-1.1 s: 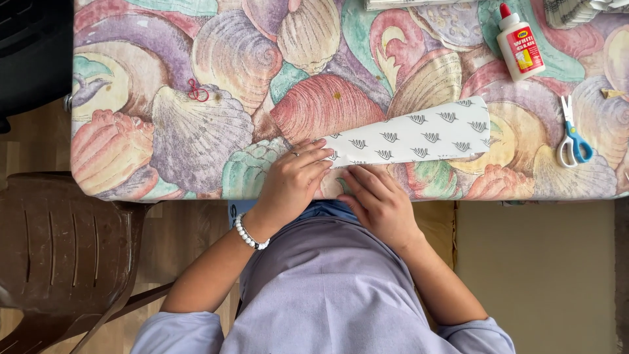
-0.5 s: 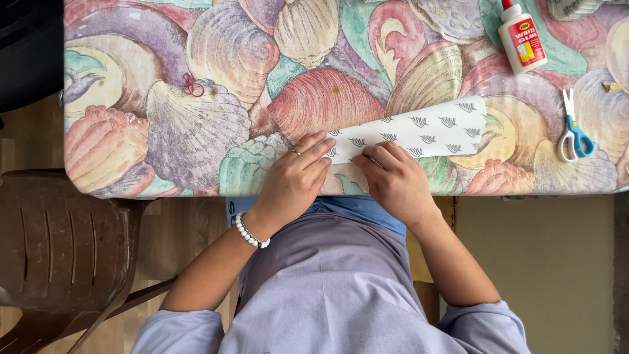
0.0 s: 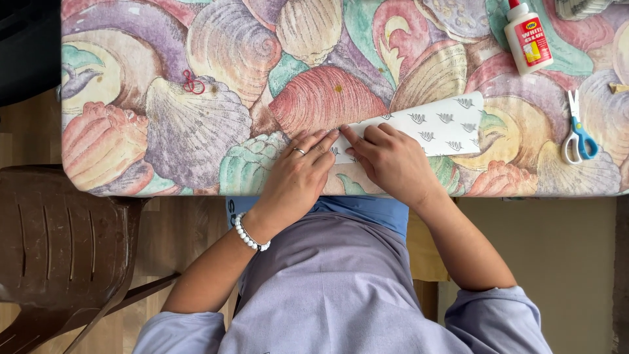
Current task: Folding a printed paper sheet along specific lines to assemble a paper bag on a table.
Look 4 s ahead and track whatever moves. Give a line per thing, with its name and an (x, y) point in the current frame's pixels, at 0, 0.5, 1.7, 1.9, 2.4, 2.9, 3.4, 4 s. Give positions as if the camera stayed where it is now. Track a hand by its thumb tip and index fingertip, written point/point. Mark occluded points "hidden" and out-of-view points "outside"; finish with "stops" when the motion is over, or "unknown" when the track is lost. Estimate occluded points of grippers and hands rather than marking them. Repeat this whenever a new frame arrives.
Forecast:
left hand: (331, 163)/(329, 162) (327, 163)/(328, 163) (326, 167)/(334, 161) (328, 165)/(331, 161) (340, 183)/(328, 169) (340, 189)/(344, 161) (345, 174)/(346, 156) (341, 160)/(341, 158)
right hand: (350, 148)/(348, 132) (452, 112)/(449, 94) (423, 156)/(418, 153) (422, 157)/(419, 154) (401, 162)/(397, 128) (363, 149)/(356, 120) (427, 152)/(416, 152) (448, 147)/(442, 148)

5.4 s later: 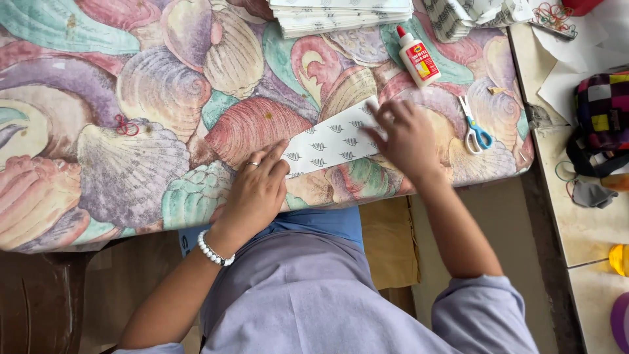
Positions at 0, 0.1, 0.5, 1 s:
right hand: (367, 126)/(366, 108) (350, 156)/(340, 152) (358, 160)/(348, 161) (327, 154)/(322, 121)

